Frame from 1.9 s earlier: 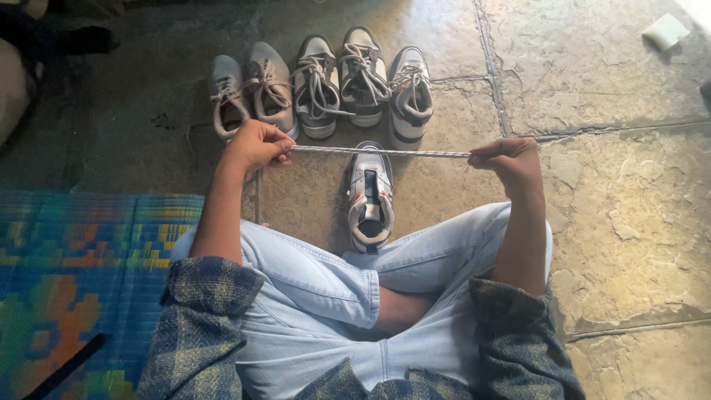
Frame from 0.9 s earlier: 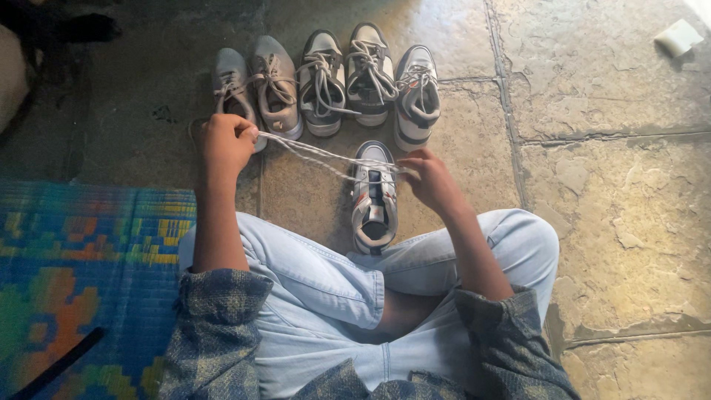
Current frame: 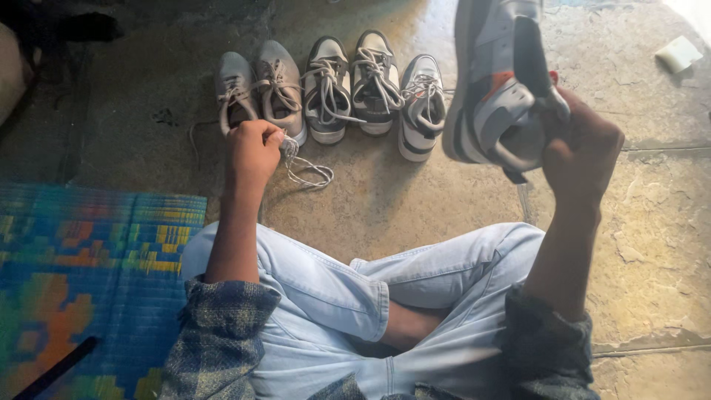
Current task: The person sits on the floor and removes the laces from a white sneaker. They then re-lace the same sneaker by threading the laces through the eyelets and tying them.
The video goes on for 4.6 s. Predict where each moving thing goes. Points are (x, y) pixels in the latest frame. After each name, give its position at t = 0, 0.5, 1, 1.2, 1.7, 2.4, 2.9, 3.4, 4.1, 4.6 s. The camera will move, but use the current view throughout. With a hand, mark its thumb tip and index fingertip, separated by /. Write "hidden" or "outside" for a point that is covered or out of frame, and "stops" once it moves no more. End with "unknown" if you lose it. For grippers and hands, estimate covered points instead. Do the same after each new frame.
white and grey sneaker with orange accent: (500, 83) (477, 110) (480, 117) (474, 114) (479, 108) stops
white shoelace: (306, 170) (308, 160) (314, 157) (314, 156) (362, 152) (465, 198) (630, 14) (573, 75) (495, 157) (495, 157)
white and grey sneaker with orange accent: (422, 108) (422, 108) (422, 108) (422, 108) (422, 108) (422, 108) (422, 108) (422, 108) (420, 109) (387, 177)
left hand: (282, 133)/(278, 131) (293, 133)/(290, 131) (301, 139)/(300, 135) (307, 139)/(305, 134) (316, 136)/(321, 136) (356, 192)/(357, 186) (327, 181)/(316, 178) (328, 184)/(316, 182) (326, 186)/(317, 183) (367, 191)/(360, 182)
right hand: (548, 109)/(550, 86) (510, 123)/(503, 115) (506, 116)/(507, 110) (505, 108)/(512, 104) (367, 163)/(353, 155) (568, 190)/(552, 173) (665, 23)/(647, 28) (494, 159)/(493, 160) (423, 142)/(430, 136) (393, 227)/(392, 221)

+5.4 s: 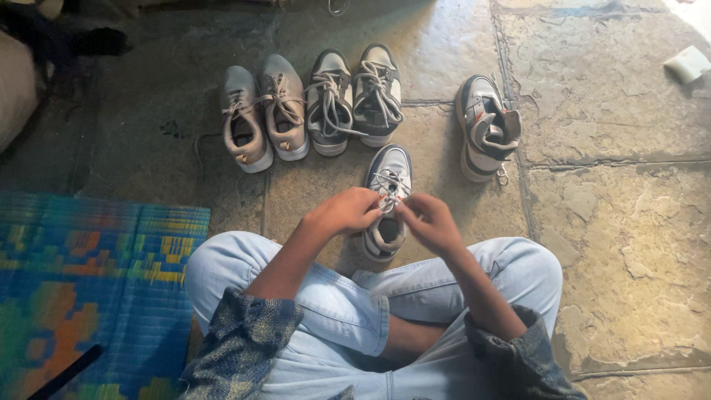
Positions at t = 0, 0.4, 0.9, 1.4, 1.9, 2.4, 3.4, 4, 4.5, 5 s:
white shoelace: (388, 189) (389, 191) (389, 195) (392, 193) (395, 187) (399, 199) (391, 199) stops
left hand: (380, 212)/(373, 207) (388, 202)/(380, 194) (368, 180)/(367, 179) (243, 116)/(254, 122) (351, 176)/(360, 177) (382, 192)/(389, 170) (378, 201)/(369, 203) (388, 196)/(385, 191) (391, 200)/(385, 196) (387, 200)/(378, 196)
right hand: (397, 209)/(403, 215) (404, 202)/(406, 185) (430, 184)/(426, 179) (581, 172)/(582, 166) (426, 212)/(432, 168) (518, 167)/(509, 161) (401, 214)/(398, 198) (399, 206)/(398, 199) (403, 204)/(403, 201) (396, 206)/(400, 203)

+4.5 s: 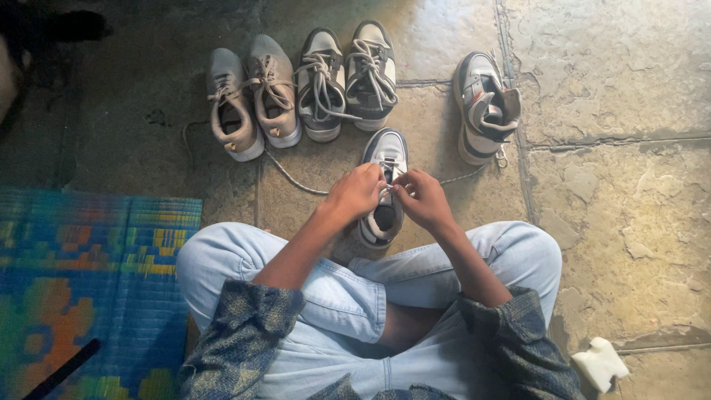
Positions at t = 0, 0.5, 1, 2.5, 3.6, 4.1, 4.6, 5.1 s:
white shoelace: (388, 182) (386, 184) (386, 182) (384, 190) (381, 194) stops
left hand: (384, 185)/(377, 181) (379, 185)/(371, 181) (386, 185)/(384, 179) (385, 164)/(381, 188) (292, 107)/(307, 131) (138, 105)/(163, 129) (224, 124)/(223, 149) (355, 181)/(346, 178)
right hand: (396, 189)/(396, 185) (388, 191)/(392, 188) (390, 187)/(391, 185) (389, 199)/(391, 192) (543, 139)/(533, 149) (619, 173)/(609, 168) (642, 170)/(631, 168) (443, 188)/(440, 183)

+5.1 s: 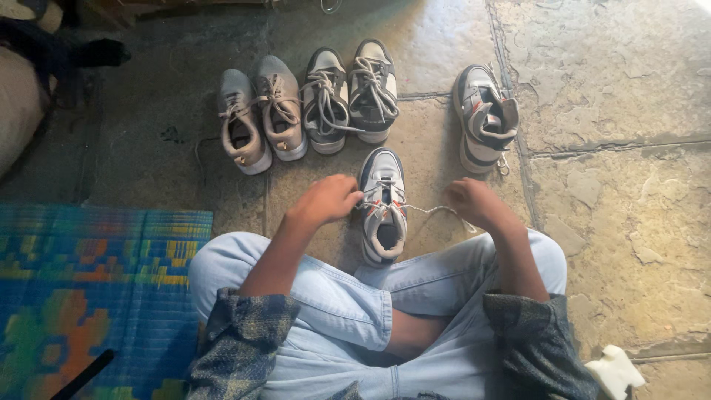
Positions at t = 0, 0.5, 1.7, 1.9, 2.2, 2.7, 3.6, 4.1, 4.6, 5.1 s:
white shoelace: (384, 203) (396, 202) (390, 201) (394, 202) (385, 199) (385, 197) (394, 202) (394, 204) (376, 195) (352, 187)
left hand: (362, 194)/(353, 191) (388, 213)/(385, 203) (387, 200)/(384, 192) (396, 211)/(392, 203) (375, 187)/(371, 183) (377, 178)/(368, 178) (389, 202)/(391, 195) (395, 214)/(399, 197) (359, 167)/(365, 164) (295, 126)/(294, 131)
right hand: (448, 199)/(445, 195) (394, 218)/(400, 207) (399, 221)/(405, 209) stops

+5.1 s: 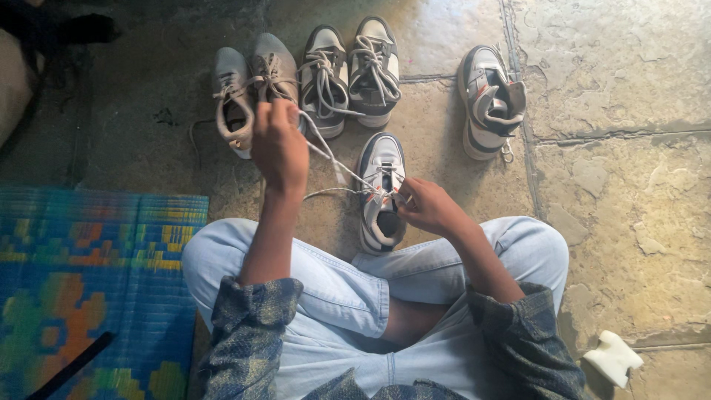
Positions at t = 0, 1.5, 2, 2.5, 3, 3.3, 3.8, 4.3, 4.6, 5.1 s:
white shoelace: (350, 172) (384, 185) (383, 185) (390, 186) (401, 184) (384, 185) (424, 187) (417, 201) (432, 184) (404, 195)
left hand: (291, 107)/(290, 113) (379, 199)/(375, 192) (379, 199)/(374, 193) (381, 200)/(372, 193) (383, 201)/(373, 194) (381, 201)/(374, 193) (382, 199)/(374, 192) (388, 195)/(385, 189) (388, 196)/(387, 192) (391, 201)/(390, 192)
right hand: (401, 210)/(403, 194) (392, 199)/(389, 194) (389, 199)/(387, 190) (403, 184)/(409, 171) (442, 159)/(446, 159) (389, 201)/(385, 194) (533, 138)/(521, 138) (472, 183)/(471, 179) (525, 141)/(520, 135) (410, 203)/(411, 191)

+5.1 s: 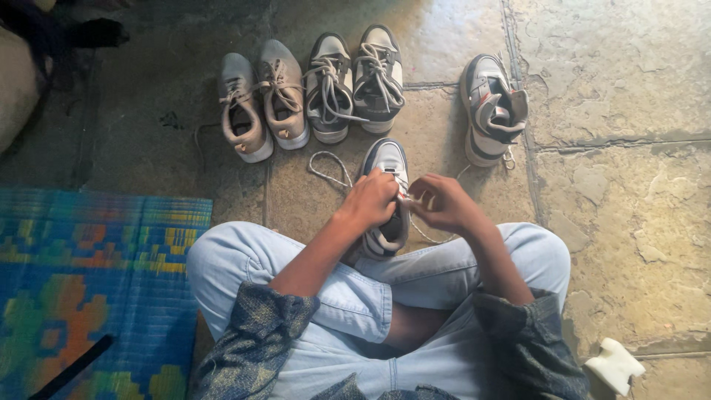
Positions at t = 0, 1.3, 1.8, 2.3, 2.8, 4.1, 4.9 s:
white shoelace: (404, 199) (402, 195) (399, 191) (396, 192) (398, 191) (364, 190) (396, 193)
left hand: (392, 205)/(391, 196) (391, 197)/(392, 194) (392, 194)/(394, 186) (394, 189)/(388, 187) (405, 172)/(388, 195) (330, 133)/(312, 164) (396, 197)/(390, 192)

